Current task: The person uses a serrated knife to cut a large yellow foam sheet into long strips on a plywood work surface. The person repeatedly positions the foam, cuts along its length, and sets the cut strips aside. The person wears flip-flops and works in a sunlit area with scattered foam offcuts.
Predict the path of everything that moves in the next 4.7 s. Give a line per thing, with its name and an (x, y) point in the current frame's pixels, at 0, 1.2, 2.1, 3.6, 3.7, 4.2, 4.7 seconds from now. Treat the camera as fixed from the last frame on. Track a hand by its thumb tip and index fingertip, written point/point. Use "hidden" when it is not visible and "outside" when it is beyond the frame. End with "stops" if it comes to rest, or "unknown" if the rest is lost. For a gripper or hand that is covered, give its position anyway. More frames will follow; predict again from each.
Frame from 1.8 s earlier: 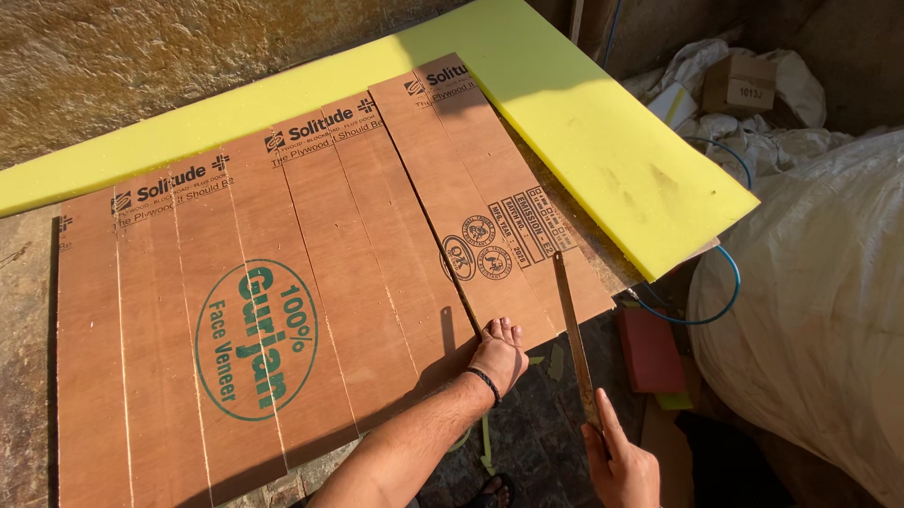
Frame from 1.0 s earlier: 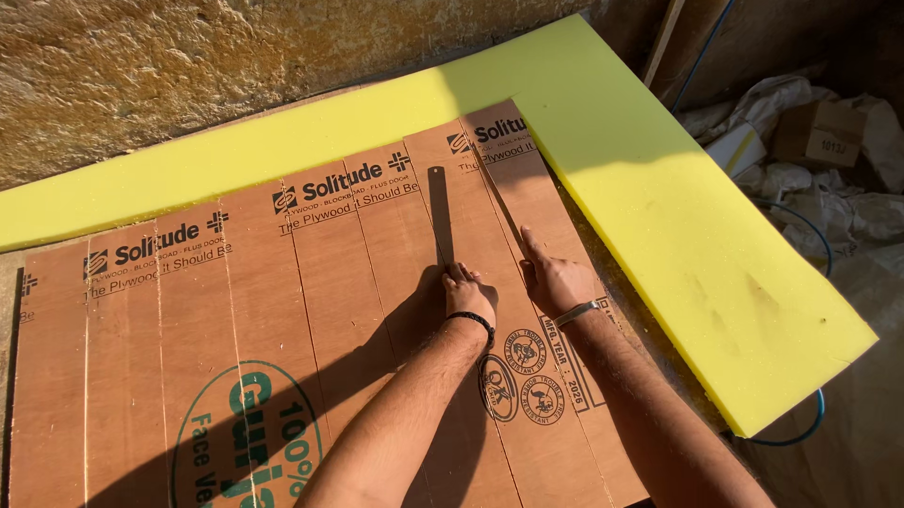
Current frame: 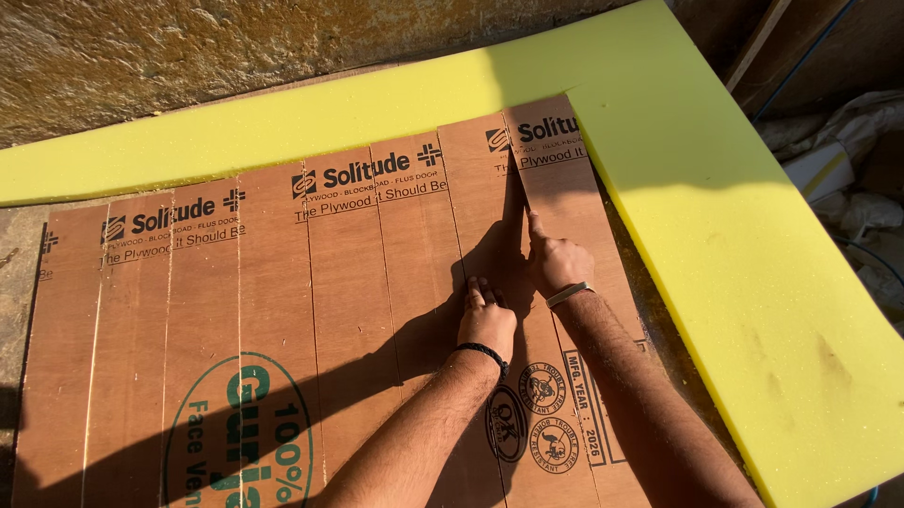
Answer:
long serrated steel blade: (520, 181) outside (355, 441) outside outside outside outside
plywood-backed yellow foam strip: (59, 360) (59, 360) (206, 348) (287, 419) (287, 422) (266, 401) (250, 395)
left hand: (493, 333)/(492, 290) (458, 503)/(459, 460) (146, 443)/(126, 441) outside outside outside/(398, 492) outside/(375, 477)
right hand: (530, 242)/(531, 202) outside outside/(388, 493) outside outside outside outside

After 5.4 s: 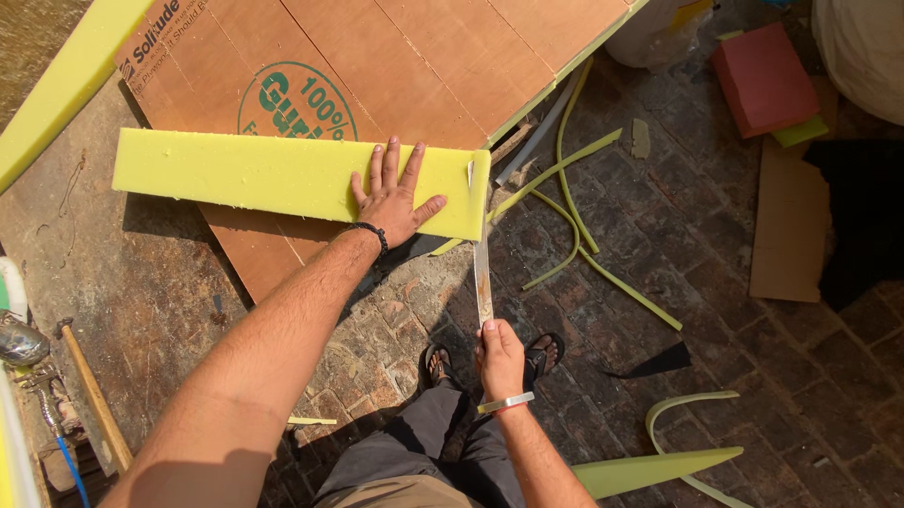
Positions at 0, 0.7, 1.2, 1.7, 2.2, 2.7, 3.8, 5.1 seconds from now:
long serrated steel blade: (480, 254) (586, 220) (624, 60) (615, 22) (524, 127) (473, 194) (469, 185) (350, 305)
plywood-backed yellow foam strip: (302, 179) (364, 173) (440, 184) (446, 179) (453, 168) (424, 172) (448, 180) (417, 193)
left hand: (446, 201)/(421, 145) (483, 133)/(491, 84) (529, 103)/(530, 45) (523, 104)/(527, 47) (527, 90)/(529, 39) (482, 58)/(493, 16) (479, 121)/(485, 78) (371, 224)/(391, 187)
right hand: (491, 315)/(482, 330) (565, 299)/(546, 305) (584, 146)/(568, 150) (554, 133)/(536, 143) (488, 206)/(475, 214) (453, 253)/(440, 259) (427, 268)/(415, 277) (326, 355)/(316, 365)

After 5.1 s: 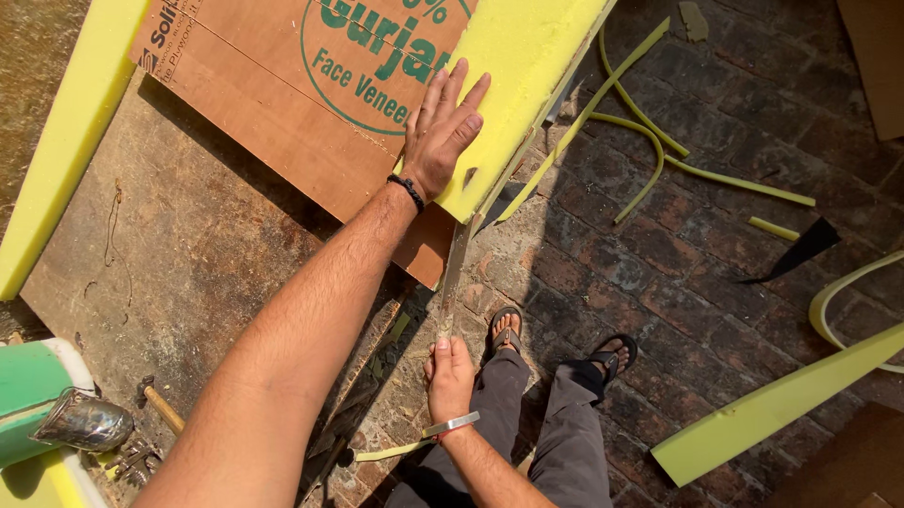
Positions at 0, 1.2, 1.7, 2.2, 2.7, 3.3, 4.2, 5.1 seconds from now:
long serrated steel blade: (458, 257) (630, 159) (594, 173) (601, 105) (738, 89) outside outside outside
plywood-backed yellow foam strip: (525, 63) (418, 19) (420, 20) (412, 18) (402, 52) (541, 76) (556, 44) (536, 49)
left hand: (480, 121)/(483, 80) (615, 101)/(594, 33) (590, 105)/(579, 46) (574, 90)/(572, 45) (621, 20)/outside outside outside outside
right hand: (448, 322)/(440, 337) (598, 257)/(583, 267) (562, 253)/(548, 264) (550, 244)/(532, 256) (650, 209)/(633, 218) (651, 96)/(632, 109) (618, 40)/(601, 61) (578, 110)/(562, 126)

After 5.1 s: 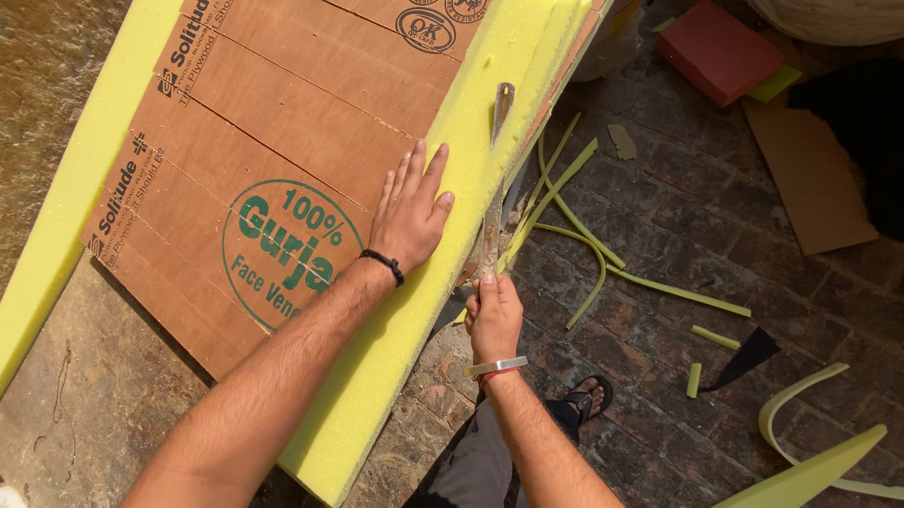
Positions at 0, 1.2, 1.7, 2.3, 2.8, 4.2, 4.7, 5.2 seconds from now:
long serrated steel blade: (496, 190) (455, 275) (435, 281) (384, 445) (498, 440) outside outside (731, 413)
plywood-backed yellow foam strip: (431, 254) (405, 297) (387, 320) (390, 326) (403, 309) outside outside hidden
left hand: (458, 186)/(447, 130) (409, 296)/(402, 240) (397, 343)/(387, 297) (379, 328)/(391, 284) (395, 346)/(354, 303) outside outside (419, 340)/(402, 313)
right hand: (486, 283)/(473, 297) (447, 366)/(435, 379) (420, 408)/(410, 418) (373, 502)/outside outside outside outside outside

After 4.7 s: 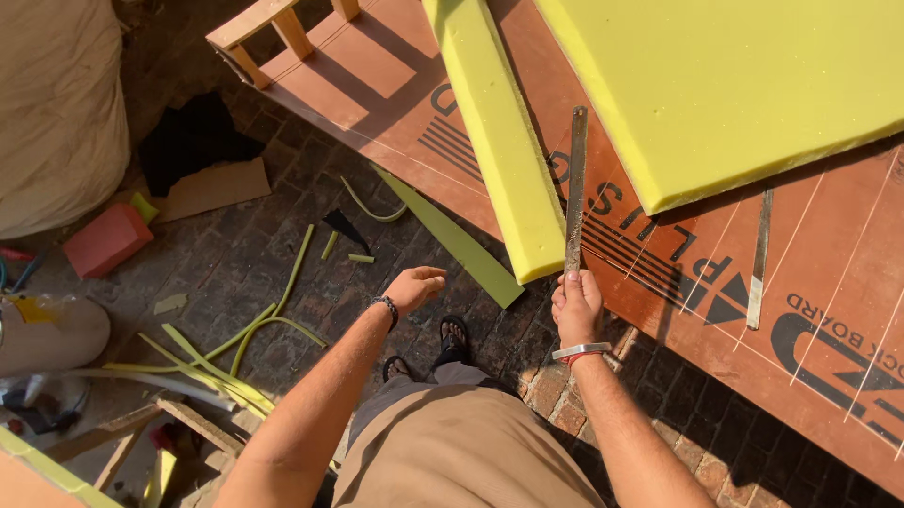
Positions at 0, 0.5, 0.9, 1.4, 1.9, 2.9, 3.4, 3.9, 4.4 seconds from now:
long serrated steel blade: (576, 190) (138, 313) (37, 493) (12, 435) (4, 393) (105, 315) (93, 414) (101, 431) (73, 444)
plywood-backed yellow foam strip: (35, 473) (35, 473) outside outside outside outside outside outside outside
left hand: (441, 279)/(443, 272) outside outside outside outside outside (48, 476)/outside (45, 479)/outside (38, 474)/outside
right hand: (571, 271)/(561, 283) (230, 303)/(243, 312) (121, 438)/(142, 439) (103, 397)/(119, 401) (94, 363)/(111, 369) (169, 302)/(179, 310) (157, 382)/(170, 385) (166, 411)/(178, 416) (178, 415)/(194, 420)

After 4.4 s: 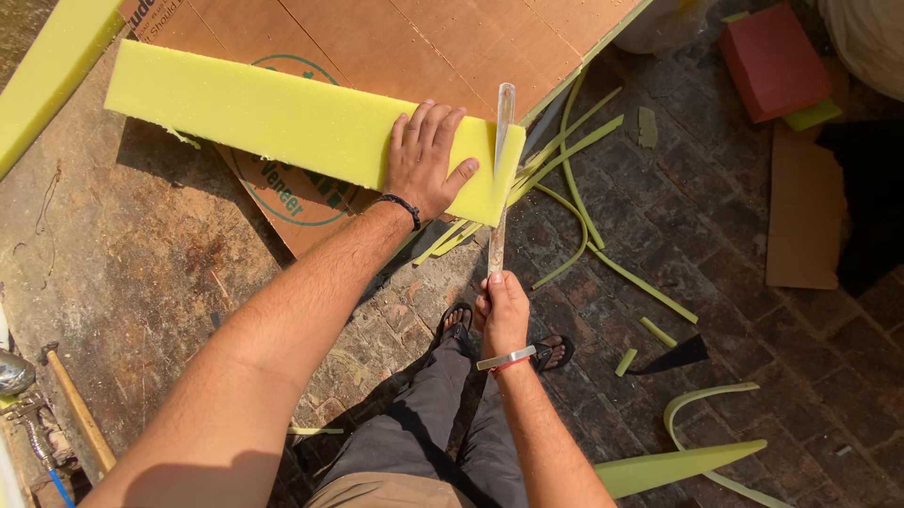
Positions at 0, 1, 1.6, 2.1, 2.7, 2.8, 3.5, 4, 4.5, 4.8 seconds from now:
long serrated steel blade: (501, 176) (635, 76) (592, 76) (495, 194) (518, 128) (518, 120) (494, 184) (509, 128) (508, 147) (500, 128)
plywood-backed yellow foam strip: (311, 127) (457, 166) (462, 173) (458, 173) (425, 174) (447, 150) (492, 135) (459, 134) (531, 73) (529, 79)
left hand: (477, 161)/(458, 108) (560, 84)/(568, 22) (548, 92)/(557, 31) (547, 81)/(554, 26) (428, 203)/(435, 150) (438, 200)/(445, 152) (551, 68)/(549, 10) (408, 226)/(417, 173) (498, 134)/(508, 83) (489, 115)/(503, 70)
right hand: (493, 300)/(481, 316) (594, 166)/(578, 179) (540, 177)/(522, 189) (478, 241)/(464, 252) (474, 234)/(462, 245) (466, 232)/(454, 242) (468, 241)/(453, 251) (455, 249)/(441, 258) (456, 247)/(443, 259) (436, 258)/(421, 269)

